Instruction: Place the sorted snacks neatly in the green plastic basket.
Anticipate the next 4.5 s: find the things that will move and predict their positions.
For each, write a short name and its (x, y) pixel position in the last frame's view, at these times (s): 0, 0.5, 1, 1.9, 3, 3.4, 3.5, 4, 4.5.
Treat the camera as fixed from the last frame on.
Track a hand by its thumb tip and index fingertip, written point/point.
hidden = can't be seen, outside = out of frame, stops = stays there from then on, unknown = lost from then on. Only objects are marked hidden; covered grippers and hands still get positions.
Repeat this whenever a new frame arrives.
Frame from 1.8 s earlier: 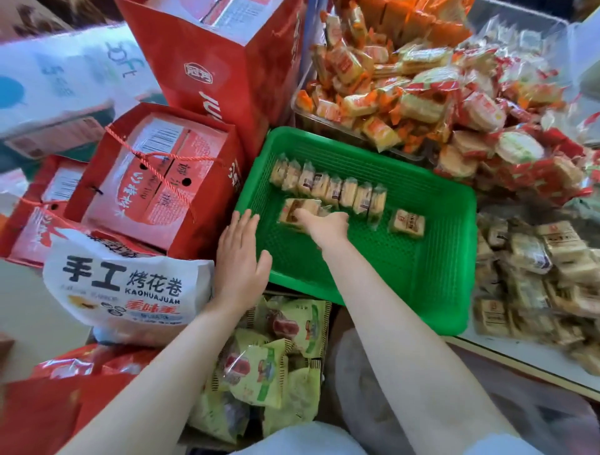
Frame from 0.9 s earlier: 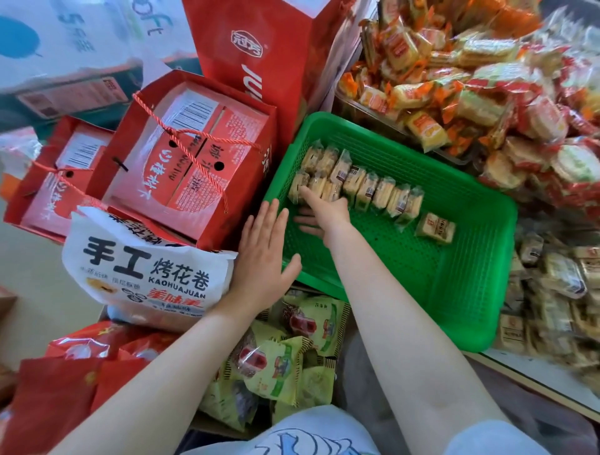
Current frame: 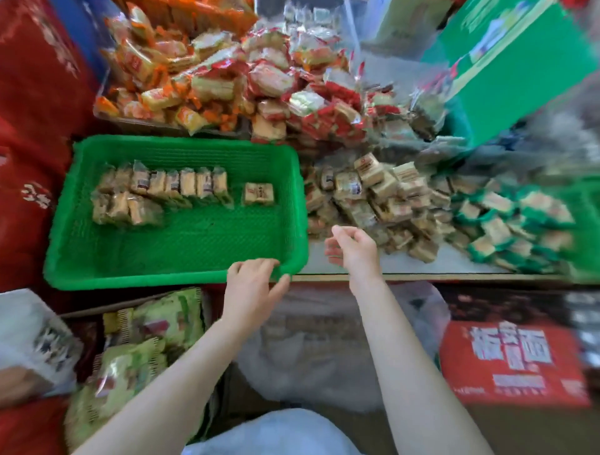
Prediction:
bunch of tan wrapped biscuit packets: (344, 246) (348, 245) (360, 249) (364, 245) (350, 227) (245, 208) (219, 214) (173, 208) (170, 204)
left hand: (281, 278)/(268, 272) (309, 271)/(289, 262) (358, 250)/(356, 260) (355, 232)/(358, 246) (348, 201)/(341, 219) (231, 192)/(236, 208) (172, 208)/(176, 220) (114, 234)/(123, 260) (117, 235)/(125, 261)
right hand: (327, 229)/(326, 233) (336, 258)/(356, 253) (361, 267)/(364, 260) (373, 243)/(369, 244) (361, 236)/(371, 226) (244, 208)/(261, 213) (220, 210)/(241, 215) (156, 203)/(200, 212) (151, 208)/(184, 213)

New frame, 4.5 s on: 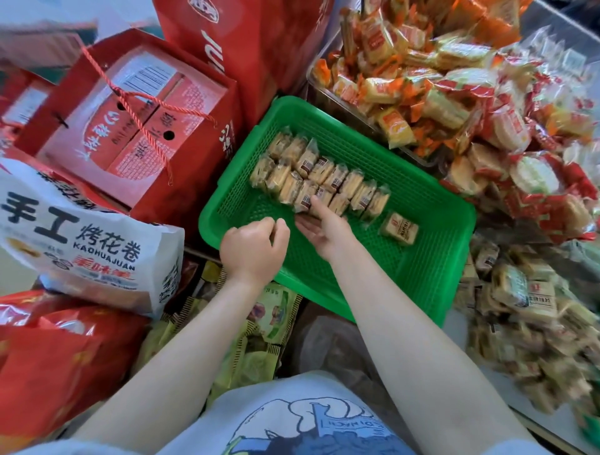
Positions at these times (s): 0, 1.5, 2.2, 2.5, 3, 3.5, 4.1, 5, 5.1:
bunch of tan wrapped biscuit packets: hidden (433, 307) (461, 343) (508, 382) (490, 361) (476, 341) (431, 312) (365, 228) (363, 229)
left hand: (275, 218)/(269, 247) (443, 333)/(407, 319) (447, 333)/(413, 314) (536, 389)/(508, 346) (507, 365)/(486, 339) (491, 330)/(472, 321) (426, 260)/(436, 296) (309, 243)/(294, 264) (309, 243)/(294, 263)
right hand: (304, 196)/(319, 208) (445, 287)/(434, 312) (473, 344)/(469, 346) (534, 381)/(515, 366) (502, 342)/(497, 354) (545, 373)/(535, 374) (469, 313)/(453, 299) (348, 220)/(386, 243) (344, 222)/(383, 245)

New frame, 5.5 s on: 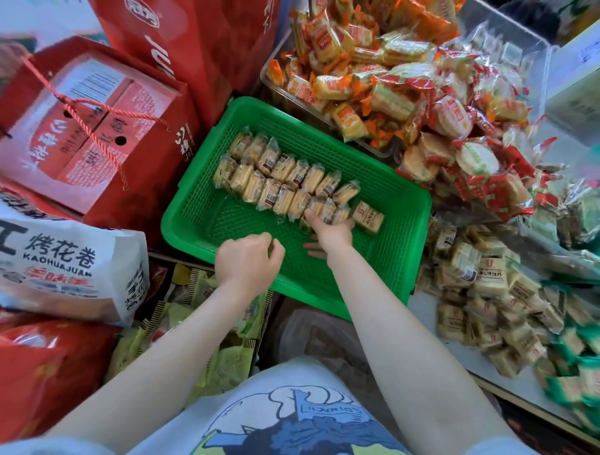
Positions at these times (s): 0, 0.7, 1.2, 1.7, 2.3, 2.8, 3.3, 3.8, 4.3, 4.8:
bunch of tan wrapped biscuit packets: hidden (481, 272) (474, 268) (463, 305) (430, 304) (442, 306) (425, 295) (437, 308) (335, 267) (324, 254)
left hand: (274, 239)/(261, 258) (316, 255)/(300, 271) (389, 296)/(366, 311) (398, 291)/(373, 310) (417, 289)/(412, 281) (429, 281)/(420, 278) (409, 269)/(405, 268) (402, 265)/(401, 279) (338, 251)/(310, 232) (331, 253)/(303, 217)
right hand: (306, 208)/(350, 216) (392, 242)/(385, 247) (464, 260)/(442, 275) (454, 311)/(442, 307) (491, 333)/(480, 331) (475, 300)/(468, 303) (458, 291)/(452, 295) (461, 309)/(452, 299) (384, 239)/(385, 237) (368, 222)/(377, 227)

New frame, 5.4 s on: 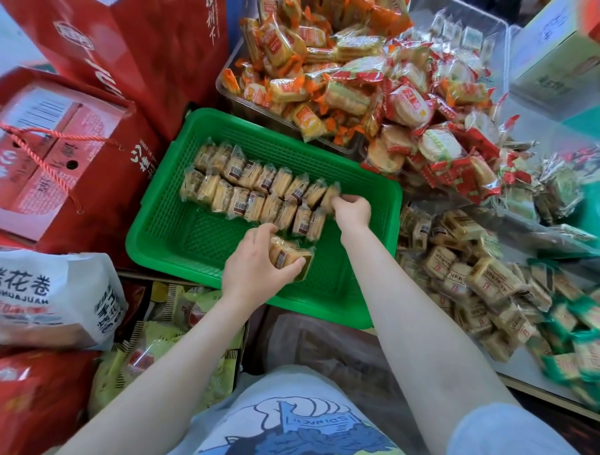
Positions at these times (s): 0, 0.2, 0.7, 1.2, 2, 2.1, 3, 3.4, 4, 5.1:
tan wrapped biscuit packet: (331, 198) (324, 197) (323, 196) (328, 198) (350, 217) (351, 217) (347, 214) (338, 207) (331, 194) (324, 200)
bunch of tan wrapped biscuit packets: (292, 257) (291, 257) (292, 257) (319, 243) (415, 210) (418, 218) (420, 245) (428, 239) (382, 204) (352, 207)
left hand: (302, 256)/(273, 224) (302, 256)/(274, 224) (303, 257)/(276, 224) (314, 225)/(296, 216) (362, 239)/(358, 210) (365, 235)/(360, 208) (370, 232)/(357, 220) (350, 228)/(343, 211) (330, 184)/(333, 171) (324, 186)/(327, 176)
right hand: (334, 201)/(344, 201) (323, 197)/(335, 201) (324, 194)/(332, 197) (350, 213)/(321, 229) (421, 199)/(423, 201) (429, 207)/(425, 209) (438, 240)/(420, 239) (446, 237)/(432, 234) (379, 198)/(398, 200) (356, 196)/(375, 185)

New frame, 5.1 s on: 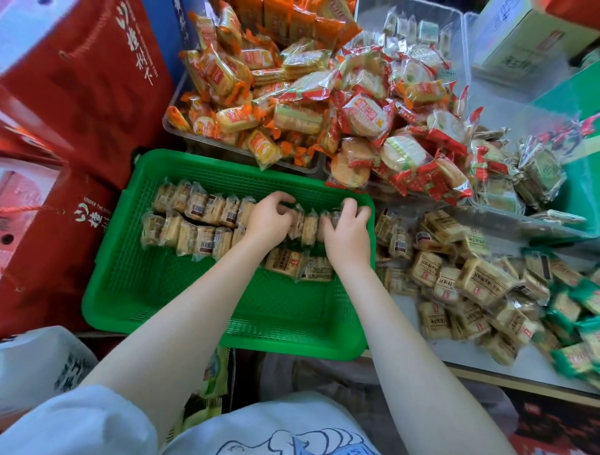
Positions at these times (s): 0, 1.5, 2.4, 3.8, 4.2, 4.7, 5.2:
bunch of tan wrapped biscuit packets: (291, 264) (287, 259) (272, 243) (269, 248) stops
bunch of tan wrapped biscuit packets: (434, 320) (434, 320) (434, 320) (432, 324) (387, 362) (329, 396) (359, 426)
small brown wrapped snack: hidden hidden hidden (368, 334) (361, 331) (354, 328) (412, 366)
left hand: (291, 210)/(293, 198) (240, 284)/(233, 297) (241, 286)/(230, 310) (370, 319)/(345, 308) (390, 361)/(389, 355) (331, 400)/(330, 385) (365, 407)/(362, 401)
right hand: (325, 216)/(345, 201) (274, 265)/(312, 258) (258, 249)/(292, 246) (420, 332)/(430, 332) (421, 357)/(405, 354) (352, 343)/(354, 339) (413, 376)/(415, 381)

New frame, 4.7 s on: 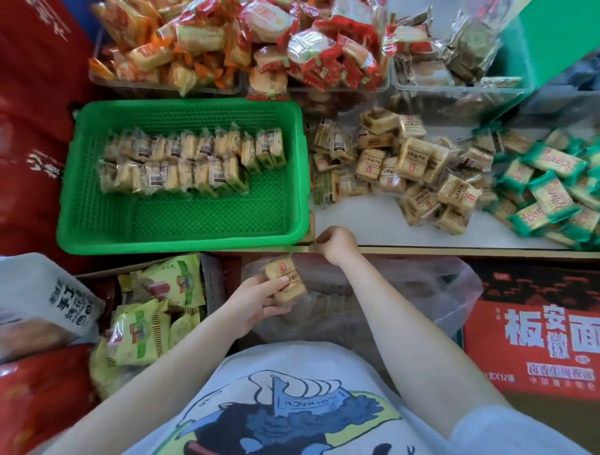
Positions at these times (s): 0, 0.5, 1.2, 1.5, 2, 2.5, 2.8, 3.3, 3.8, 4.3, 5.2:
bunch of tan wrapped biscuit packets: (285, 279) (305, 290) (278, 218) (258, 219) (280, 188) (228, 179) (246, 178) (252, 174) (251, 165) (252, 166) (273, 161)
small brown wrapped snack: (310, 230) (347, 234) hidden hidden hidden hidden hidden hidden hidden hidden hidden
left hand: (287, 281)/(289, 274) (305, 271)/(312, 276) (289, 196)/(290, 207) (266, 190)/(257, 201) (262, 169)/(265, 172) (225, 162)/(228, 172) (204, 185)/(204, 189) (200, 199)/(196, 224) (201, 204)/(198, 223) (202, 203)/(197, 227) (352, 190)/(356, 205)
right hand: (312, 244)/(316, 242) (356, 248)/(357, 250) (354, 217)/(356, 217) (330, 195)/(337, 201) (319, 184)/(322, 178) (241, 179)/(260, 190) (241, 175)/(282, 165) (236, 175)/(286, 157) (233, 162)/(266, 173) (233, 167)/(282, 173) (407, 162)/(406, 173)

